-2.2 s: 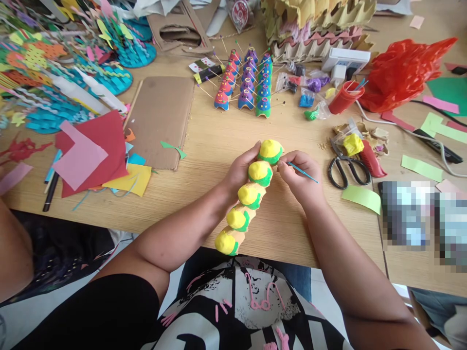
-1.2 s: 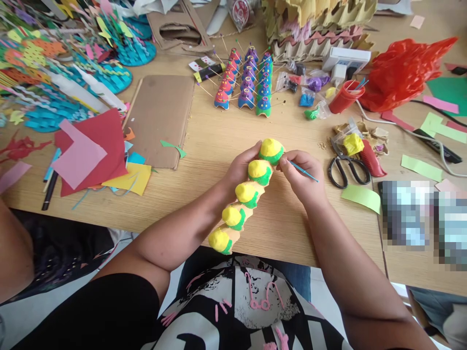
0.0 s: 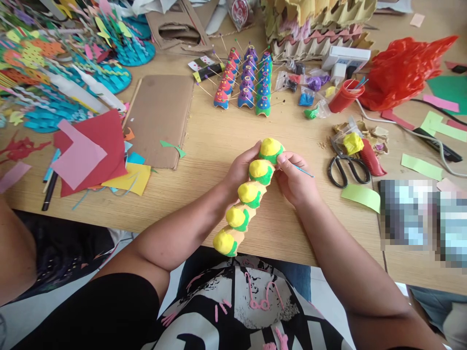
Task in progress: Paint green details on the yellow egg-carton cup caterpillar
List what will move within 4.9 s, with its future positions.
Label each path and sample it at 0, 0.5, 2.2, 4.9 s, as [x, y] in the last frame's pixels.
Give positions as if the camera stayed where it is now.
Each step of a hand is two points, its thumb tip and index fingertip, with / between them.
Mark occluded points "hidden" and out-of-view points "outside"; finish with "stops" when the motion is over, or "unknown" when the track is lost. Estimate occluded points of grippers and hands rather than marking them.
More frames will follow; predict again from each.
yellow and green egg-carton caterpillar: [249, 194] [247, 192] [295, 202] [294, 198]
right hand: [278, 155]/[278, 161] [272, 160]/[274, 163] [294, 137]/[284, 161] [296, 139]/[283, 160]

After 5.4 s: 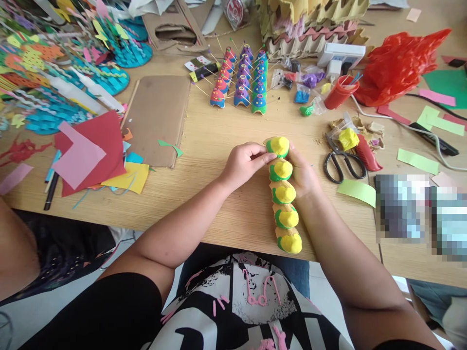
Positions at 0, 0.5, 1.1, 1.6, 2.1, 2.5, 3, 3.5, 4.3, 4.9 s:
yellow and green egg-carton caterpillar: [284, 193] [282, 193] [281, 193] [271, 194] [268, 197] [266, 200] [265, 196] [265, 192] [274, 190] [279, 195]
left hand: [281, 155]/[272, 160] [279, 155]/[268, 162] [268, 137]/[274, 150] [266, 136]/[273, 146] [264, 140]/[271, 144] [269, 143]/[274, 150] [269, 135]/[274, 146] [268, 135]/[275, 145] [272, 143]/[275, 148] [274, 153]/[272, 155]
right hand: [287, 135]/[276, 154] [288, 135]/[277, 149] [288, 136]/[277, 149] [286, 139]/[273, 145] [282, 142]/[273, 149] [280, 143]/[272, 151] [282, 142]/[272, 148] [285, 140]/[273, 146] [289, 137]/[278, 145] [292, 135]/[278, 146]

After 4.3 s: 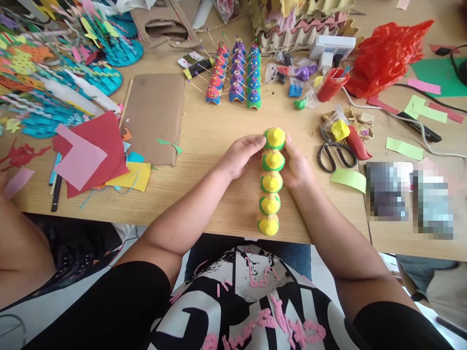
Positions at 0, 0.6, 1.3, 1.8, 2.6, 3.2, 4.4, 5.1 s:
yellow and green egg-carton caterpillar: [272, 182] [277, 186] [279, 183] [279, 184] [253, 182] [244, 184] stops
thin blue craft tool: hidden hidden hidden hidden [304, 151] [282, 148] [279, 155] [278, 156]
left hand: [268, 137]/[272, 142] [270, 147]/[268, 148] [268, 141]/[269, 145] [272, 146]/[269, 148] [245, 118]/[258, 143] [246, 119]/[255, 145] [249, 114]/[246, 142] [250, 119]/[247, 140]
right hand: [284, 131]/[274, 139] [286, 129]/[274, 140] [290, 124]/[276, 139] [289, 126]/[275, 139] [290, 127]/[281, 135] [255, 159]/[260, 135] [264, 152]/[266, 153] [262, 155]/[266, 157]

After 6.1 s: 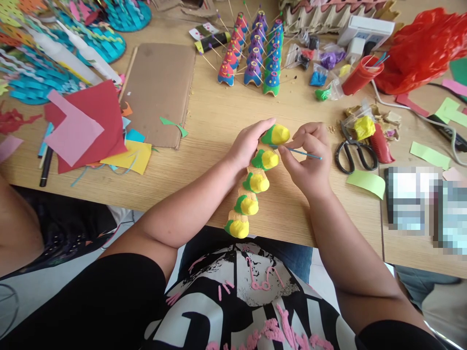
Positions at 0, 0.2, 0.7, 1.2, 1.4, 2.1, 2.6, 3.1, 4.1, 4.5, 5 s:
left hand: [277, 107]/[270, 134] [279, 108]/[272, 134] [284, 111]/[274, 135] [283, 112]/[274, 134] [283, 111]/[273, 134] [284, 111]/[277, 136] [284, 112]/[277, 135] [284, 108]/[274, 135] [266, 100]/[263, 132] [263, 97]/[269, 132] [260, 93]/[270, 129]

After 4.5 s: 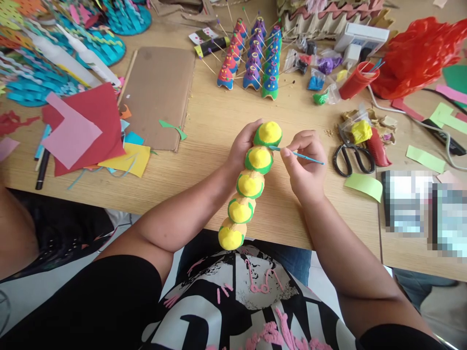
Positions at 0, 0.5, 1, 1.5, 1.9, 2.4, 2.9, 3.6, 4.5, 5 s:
left hand: [262, 102]/[268, 135] [259, 97]/[269, 133] [263, 105]/[268, 134] [265, 112]/[261, 132] [265, 116]/[261, 134] [262, 117]/[270, 126] [259, 118]/[266, 128] [266, 121]/[270, 133] [267, 119]/[271, 132] [268, 115]/[271, 133]

